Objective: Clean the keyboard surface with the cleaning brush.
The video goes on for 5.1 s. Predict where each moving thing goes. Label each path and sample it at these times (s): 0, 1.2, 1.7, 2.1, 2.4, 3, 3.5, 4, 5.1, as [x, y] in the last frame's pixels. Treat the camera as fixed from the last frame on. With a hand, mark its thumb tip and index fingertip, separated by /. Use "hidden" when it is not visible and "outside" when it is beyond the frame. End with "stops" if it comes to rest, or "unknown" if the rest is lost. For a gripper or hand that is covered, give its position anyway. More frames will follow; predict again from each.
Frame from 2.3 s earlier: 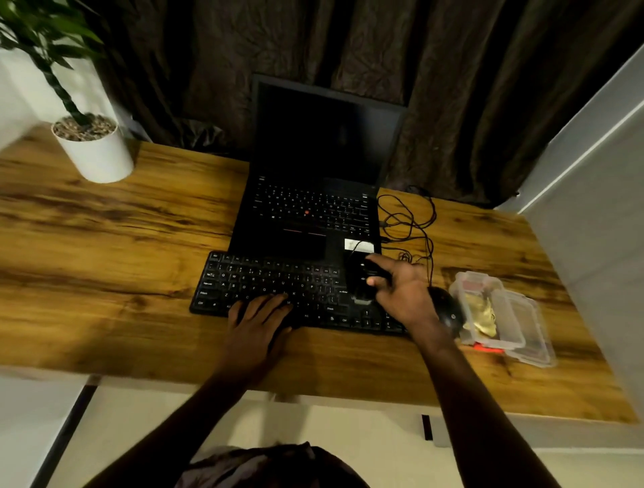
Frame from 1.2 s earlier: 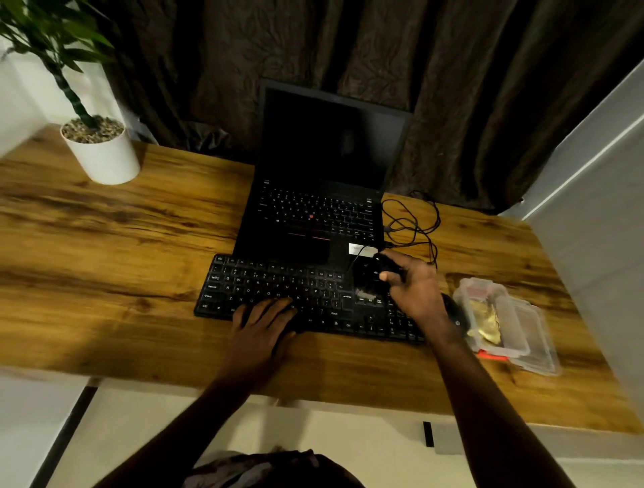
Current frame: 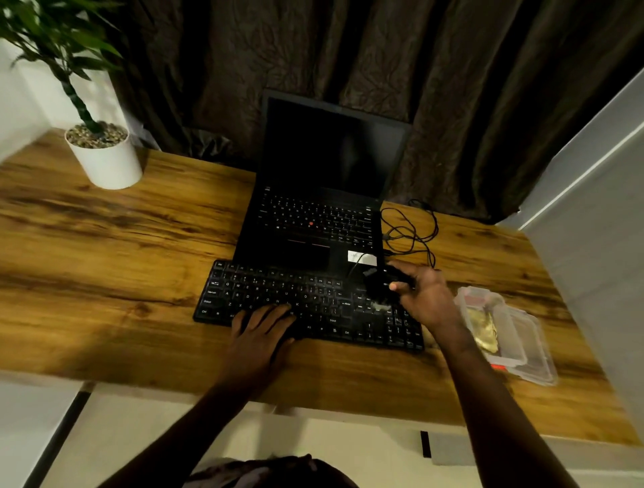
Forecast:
black cleaning brush: [382, 286] [381, 286] [374, 280] [377, 289] [373, 305] [398, 273] [398, 272] [410, 275] [414, 286]
right hand: [394, 289]/[388, 262] [393, 290]/[391, 266] [387, 284]/[385, 261] [394, 294]/[390, 270] [385, 305]/[379, 277] [408, 278]/[403, 255] [408, 279]/[402, 256] [419, 279]/[414, 258] [424, 291]/[418, 268]

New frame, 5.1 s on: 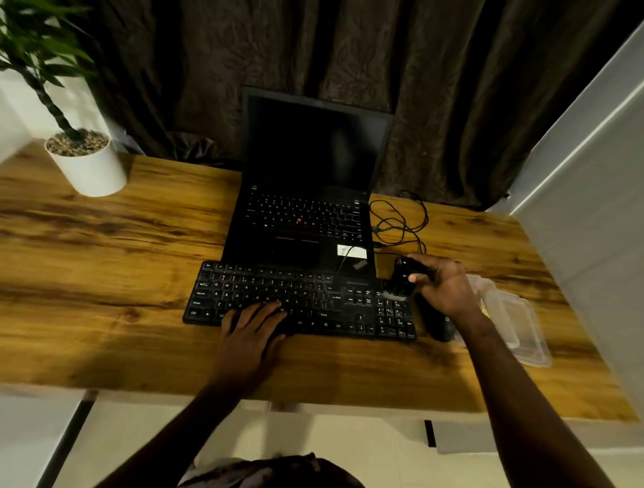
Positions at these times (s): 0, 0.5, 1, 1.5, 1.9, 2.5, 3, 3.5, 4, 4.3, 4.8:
black cleaning brush: [404, 276] [398, 275] [398, 276] [389, 275] [360, 271] [380, 275] [363, 281] [369, 280] [376, 283] [372, 283] [389, 283]
right hand: [414, 280]/[407, 257] [408, 279]/[401, 255] [408, 279]/[400, 257] [398, 280]/[391, 255] [374, 275]/[369, 251] [394, 280]/[385, 253] [379, 281]/[375, 257] [385, 283]/[376, 258] [392, 285]/[383, 261] [389, 286]/[380, 263] [403, 288]/[393, 263]

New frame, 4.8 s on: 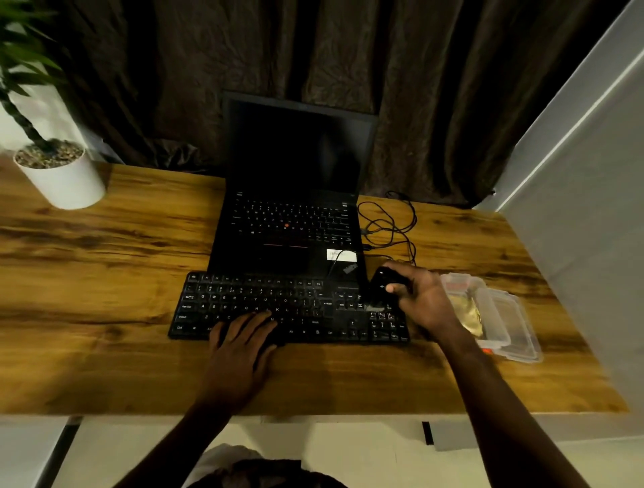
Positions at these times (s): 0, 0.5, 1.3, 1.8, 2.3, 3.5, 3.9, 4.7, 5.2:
black cleaning brush: [379, 287] [383, 287] [392, 290] [390, 291] [388, 299] [406, 298] [411, 302] [385, 305] [370, 308]
right hand: [393, 291]/[383, 266] [397, 291]/[386, 263] [404, 294]/[396, 269] [403, 293]/[395, 268] [397, 301]/[390, 275] [419, 301]/[408, 274] [424, 305]/[414, 280] [396, 309]/[389, 283] [379, 307]/[373, 281]

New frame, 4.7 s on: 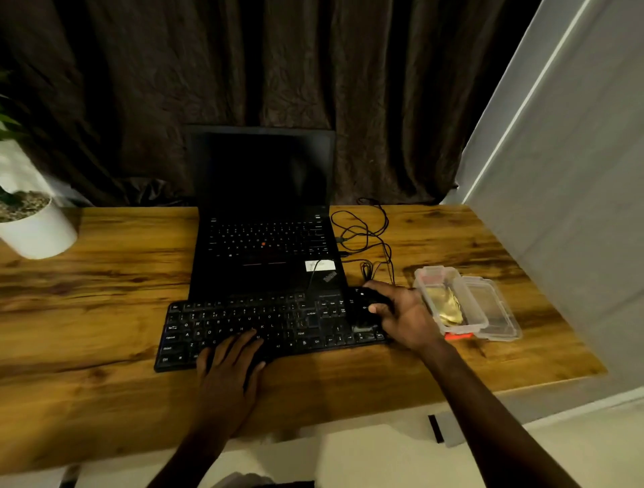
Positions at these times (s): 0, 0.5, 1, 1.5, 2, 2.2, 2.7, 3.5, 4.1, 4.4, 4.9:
black cleaning brush: [363, 307] [349, 311] [334, 312] [327, 318] [338, 322] [357, 317] [369, 315] [397, 316] [401, 312] [376, 304] [372, 298]
right hand: [374, 309]/[364, 285] [358, 309]/[348, 285] [344, 311]/[334, 286] [337, 318]/[328, 290] [350, 321]/[338, 293] [367, 318]/[354, 290] [383, 319]/[369, 290] [409, 320]/[390, 296] [413, 314]/[398, 290] [387, 304]/[376, 281] [381, 300]/[374, 275]

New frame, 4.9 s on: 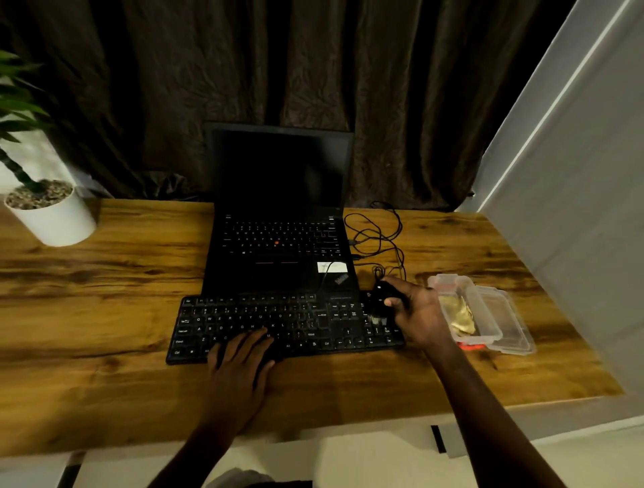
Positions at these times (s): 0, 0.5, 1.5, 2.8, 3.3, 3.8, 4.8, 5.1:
black cleaning brush: [380, 300] [377, 290] [387, 288] [378, 310] [371, 311] [359, 292] [323, 294] [287, 305]
right hand: [389, 303]/[383, 277] [387, 294]/[380, 267] [400, 293]/[392, 268] [390, 308]/[379, 285] [383, 311]/[369, 285] [372, 294]/[363, 268] [334, 291]/[320, 269] [301, 302]/[290, 277]

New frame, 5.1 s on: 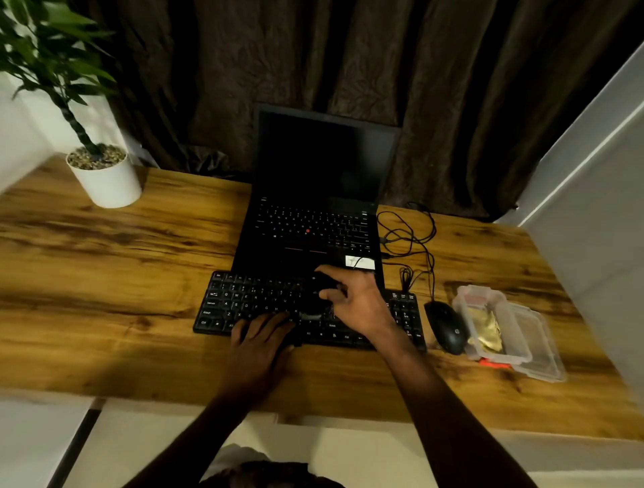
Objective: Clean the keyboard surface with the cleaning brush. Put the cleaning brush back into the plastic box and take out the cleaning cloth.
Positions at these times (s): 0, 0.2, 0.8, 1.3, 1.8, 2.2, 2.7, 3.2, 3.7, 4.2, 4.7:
black cleaning brush: [315, 294] [333, 296] [351, 298] [376, 322] [394, 328] [396, 336] [408, 342] [441, 365] [440, 372] stops
left hand: [290, 346]/[290, 325] [291, 345]/[290, 325] [331, 301]/[336, 292] [369, 307]/[369, 291] [395, 317]/[385, 283] [391, 319]/[388, 291] [400, 330]/[396, 308] [378, 339]/[384, 328] [357, 327]/[360, 321] [293, 311]/[316, 298] [262, 294]/[280, 289]
right hand: [329, 293]/[321, 267] [344, 293]/[346, 270] [366, 316]/[372, 306] [383, 312]/[373, 311] [402, 316]/[390, 315] [402, 325]/[401, 320] [394, 350]/[409, 331] [423, 369]/[454, 355] [464, 351]/[475, 347] [461, 311]/[459, 295] [473, 325]/[466, 302]

